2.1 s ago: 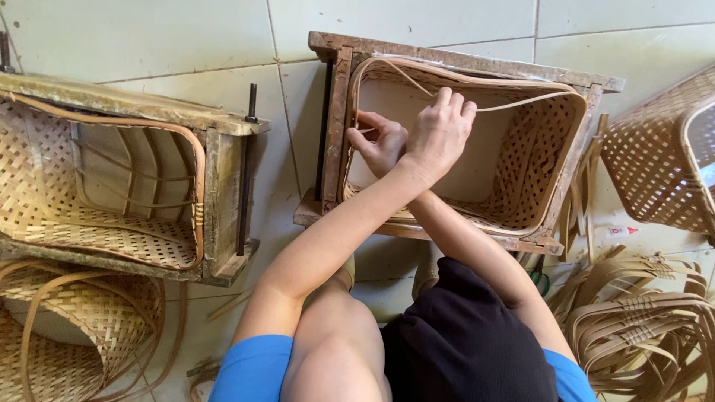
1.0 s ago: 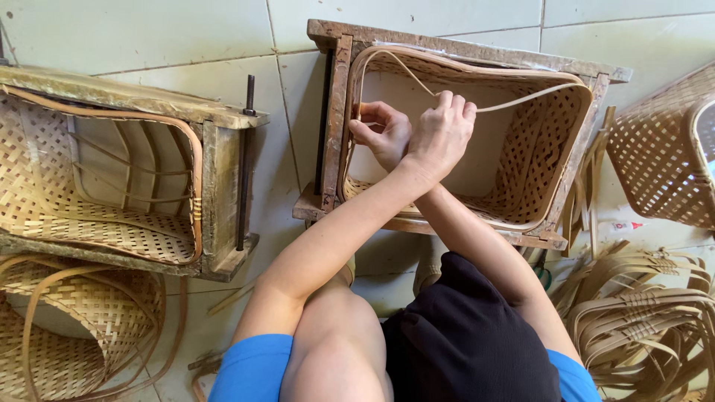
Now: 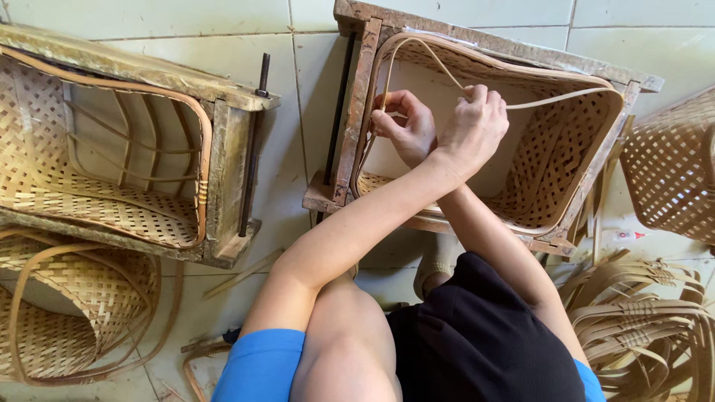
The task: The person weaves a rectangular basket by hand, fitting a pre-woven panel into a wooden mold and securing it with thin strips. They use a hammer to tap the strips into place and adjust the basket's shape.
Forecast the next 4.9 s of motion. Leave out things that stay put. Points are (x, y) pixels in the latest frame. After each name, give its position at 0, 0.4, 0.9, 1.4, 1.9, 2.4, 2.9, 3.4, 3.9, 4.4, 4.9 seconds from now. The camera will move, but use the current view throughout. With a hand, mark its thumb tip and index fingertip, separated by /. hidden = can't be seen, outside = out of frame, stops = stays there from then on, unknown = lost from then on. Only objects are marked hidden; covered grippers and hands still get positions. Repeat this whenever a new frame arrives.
fine bamboo sliver: hidden hidden hidden hidden hidden hidden hidden (618, 127) (621, 165) (643, 221) (666, 235)
left hand: (490, 116)/(485, 102) (488, 117)/(486, 110) (484, 100)/(485, 105) (489, 112)/(489, 107) stops
right hand: (375, 113)/(378, 104) (375, 113)/(378, 103) (518, 163)/(532, 143) (567, 176)/(598, 175) (621, 120)/(636, 105) (624, 107)/(618, 105) (616, 100)/(621, 97) (647, 104)/(639, 105) (673, 171)/(669, 168) outside outside

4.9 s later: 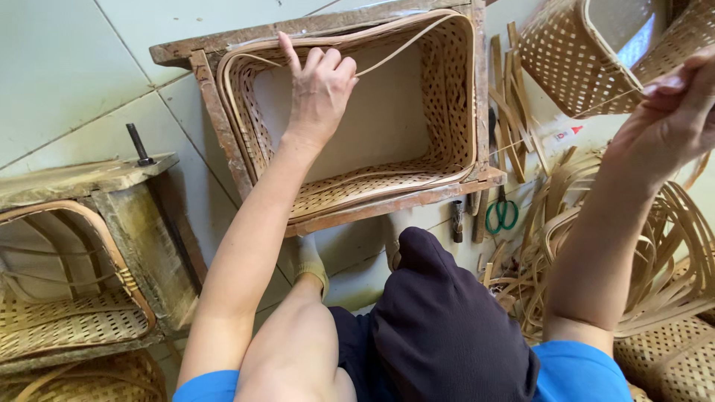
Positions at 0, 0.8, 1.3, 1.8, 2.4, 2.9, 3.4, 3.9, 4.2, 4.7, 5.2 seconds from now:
thin bamboo rim strip: (357, 76) (357, 79) (348, 80) (343, 80) (343, 95) (346, 89) (349, 82) (354, 71) (355, 45) stops
left hand: (353, 76)/(350, 74) (351, 79)/(348, 76) (348, 76)/(346, 73) (349, 75)/(345, 71) (348, 96)/(341, 90) (348, 89)/(341, 85) (347, 83)/(339, 85) (346, 78)/(340, 74) (363, 74)/(346, 4) (388, 66)/outside (388, 65)/outside
right hand: (712, 77)/(690, 79) (471, 111)/(488, 88) (452, 110)/(475, 92) (452, 108)/(468, 88) (467, 91)/(467, 90) (468, 83)/(470, 86) (462, 80)/(470, 89) (457, 194)/(447, 172) (410, 205)/(409, 183) (351, 205)/(357, 190) (346, 193)/(355, 181)

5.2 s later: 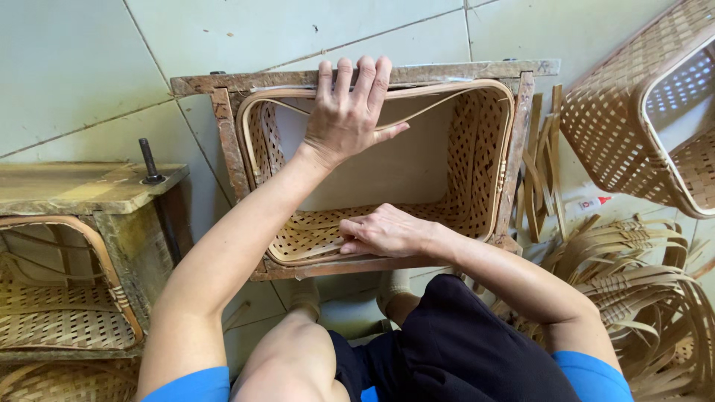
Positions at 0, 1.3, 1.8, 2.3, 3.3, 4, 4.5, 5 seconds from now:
thin bamboo rim strip: (382, 126) (382, 126) (382, 126) (382, 126) (382, 126) (382, 126) (382, 126) (391, 107)
left hand: (409, 125)/(380, 56) (382, 126)/(376, 84) (273, 243)/(268, 241) (274, 247)/(270, 245) (324, 239)/(330, 222) (387, 243)/(385, 234) (381, 171)/(383, 157) (374, 95)/(372, 100)
right hand: (343, 253)/(355, 236) (344, 252)/(340, 239) (353, 246)/(343, 232) (360, 245)/(347, 233) (449, 247)/(437, 224) (482, 237)/(486, 234) (472, 169)/(475, 158) (494, 90)/(494, 84)

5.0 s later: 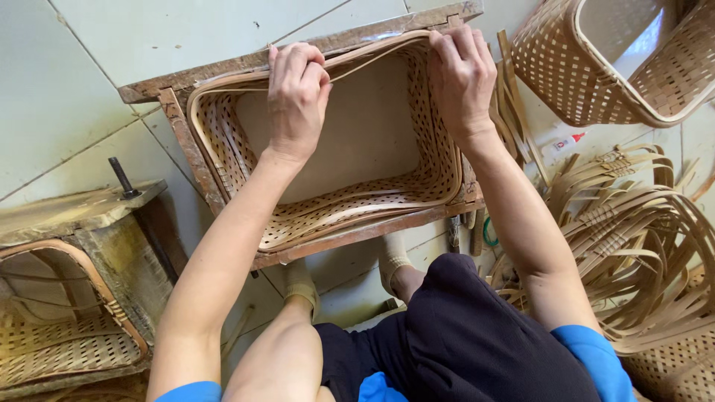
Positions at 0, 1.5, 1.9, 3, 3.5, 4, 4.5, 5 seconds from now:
reddish wooden mold frame: (322, 136) (322, 136) (322, 136) (335, 149) (321, 100) (323, 107) (309, 113) (338, 152)
rectangular woven basket: (326, 138) (326, 138) (326, 138) (338, 145) (317, 97) (308, 96) (296, 94) (328, 127)
thin bamboo rim strip: (333, 78) (292, 94) (291, 94) (336, 55) stops
curved bamboo brace strip: hidden hidden hidden hidden hidden hidden (526, 139) (541, 150)
left hand: (323, 75)/(321, 78) (213, 123)/(188, 119) (208, 122)/(183, 118) (339, 246)/(348, 207) (283, 206)/(311, 170) (364, 248)/(396, 205) (377, 230)/(382, 215) (413, 244)/(396, 227)
right hand: (439, 45)/(436, 37) (300, 97)/(301, 91) (297, 92)/(297, 85) (479, 185)/(473, 171) (440, 200)/(449, 166) (435, 231)/(440, 193) (513, 175)/(523, 167) (596, 181)/(588, 177)

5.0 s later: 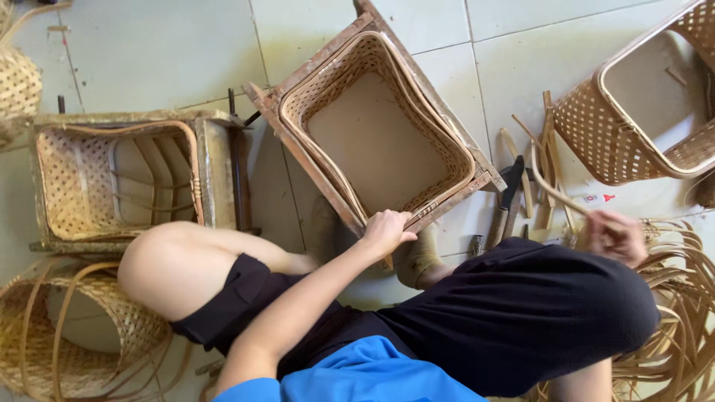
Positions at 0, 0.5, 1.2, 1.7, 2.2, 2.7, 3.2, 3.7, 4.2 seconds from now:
reddish wooden mold frame: (375, 136) (369, 133) (350, 140) stops
rectangular woven basket: (375, 134) (370, 133) (353, 139) stops
curved bamboo brace strip: (545, 184) (628, 202) (417, 147) (395, 138) (396, 144) (391, 138) (391, 109) (399, 115) (396, 116)
left hand: (417, 238)/(406, 220) (428, 212)/(426, 196) (439, 175)/(443, 164) (428, 171)/(431, 163) (423, 167)/(425, 163) (415, 167)/(415, 164) (418, 164)/(419, 167) (385, 102)/(382, 108) (391, 107)/(390, 108)
right hand: (596, 216)/(590, 215) (688, 98)/(653, 106) (382, 39)/(389, 42) (363, 47)/(371, 48) (365, 79)/(366, 65) (362, 89)/(364, 86) (438, 78)/(437, 62) (420, 149)/(428, 109) (413, 137)/(421, 105)

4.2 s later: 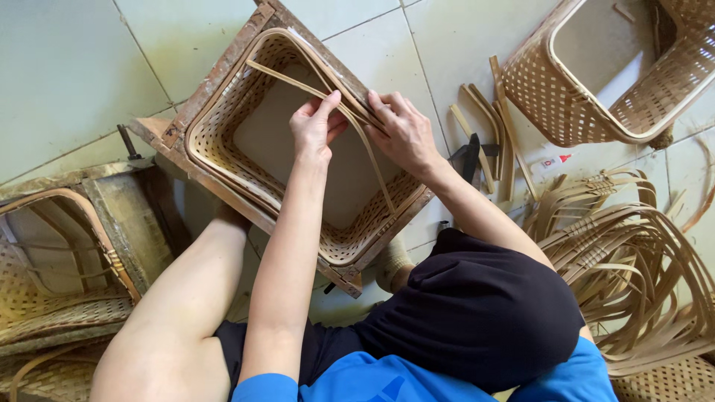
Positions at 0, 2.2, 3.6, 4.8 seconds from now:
reddish wooden mold frame: (299, 145) (299, 145) (299, 145) (312, 136)
rectangular woven basket: (302, 145) (302, 145) (302, 145) (314, 133)
curved bamboo brace strip: (344, 109) (335, 80) stops
curved bamboo brace strip: hidden (363, 182) (319, 150) (327, 111)
left hand: (336, 93)/(334, 92) (386, 211)/(379, 181) (346, 180)/(349, 176) (225, 50)/(236, 36)

